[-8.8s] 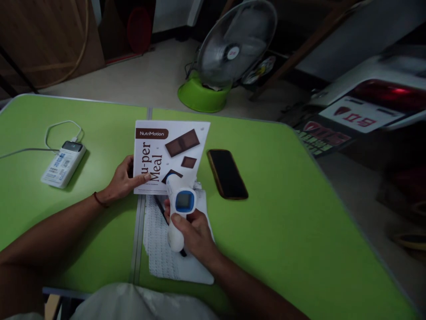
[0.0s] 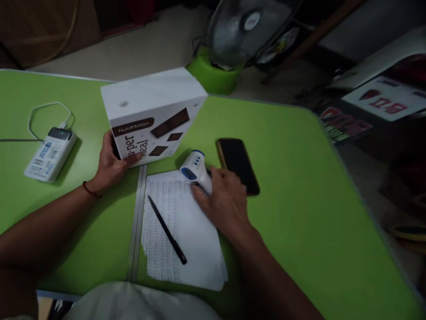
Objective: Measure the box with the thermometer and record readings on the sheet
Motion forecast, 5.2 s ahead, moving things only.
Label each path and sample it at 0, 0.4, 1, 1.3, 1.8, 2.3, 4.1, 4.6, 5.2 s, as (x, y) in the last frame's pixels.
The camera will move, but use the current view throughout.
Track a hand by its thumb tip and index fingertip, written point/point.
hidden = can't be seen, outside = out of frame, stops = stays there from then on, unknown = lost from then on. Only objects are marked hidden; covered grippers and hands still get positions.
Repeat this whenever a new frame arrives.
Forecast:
white Su-per Meal box: (153, 120) (166, 148) (175, 155) (177, 155) (176, 155) (177, 155) (152, 115) (157, 113) (157, 113)
white and blue infrared thermometer: (198, 172) (253, 172) (200, 195) (199, 195) (199, 195) (199, 195) (196, 176) stops
black pen: (167, 230) (167, 230) (167, 230) (167, 230) (167, 230) (167, 230) (167, 230) (190, 203) (214, 208)
left hand: (143, 158)/(123, 135) (148, 171)/(135, 152) (155, 184)/(144, 158) (154, 184)/(143, 158) (155, 184)/(143, 158) (155, 184)/(144, 158) (137, 156)/(118, 121) (162, 196)/(158, 180) (160, 204)/(157, 186)
right hand: (194, 184)/(201, 168) (217, 191)/(224, 176) (183, 216)/(173, 195) (180, 215)/(173, 195) (180, 216)/(173, 192) (182, 215)/(171, 192) (176, 200)/(177, 194) (185, 199)/(188, 181) (178, 193)/(175, 189)

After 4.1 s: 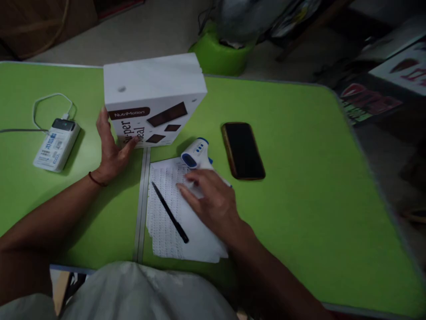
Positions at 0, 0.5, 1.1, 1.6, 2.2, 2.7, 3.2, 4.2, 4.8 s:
black pen: (170, 213) (191, 187) (215, 191) (210, 188) (209, 189) (211, 189) (214, 189) (210, 189) (214, 189)
left hand: (139, 144)/(118, 110) (165, 182)/(161, 167) (164, 190)/(160, 174) (163, 190)/(160, 179) stops
right hand: (179, 185)/(180, 180) (187, 184)/(190, 166) (181, 179)/(178, 175) (177, 177)/(173, 178) (178, 179)/(174, 179) (180, 179)/(175, 181) (181, 178)/(178, 180) (179, 179)/(176, 182) (182, 179)/(179, 183)

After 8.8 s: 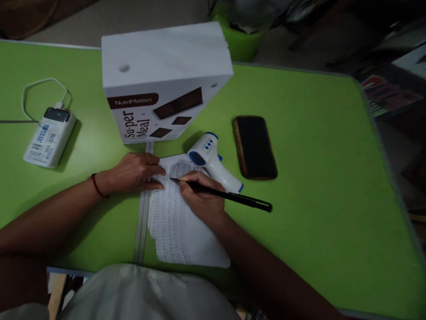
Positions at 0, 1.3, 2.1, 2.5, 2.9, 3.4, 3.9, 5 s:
black pen: (222, 193) (225, 195) (219, 196) (222, 197) (224, 197) (227, 198) (221, 199) (226, 212)

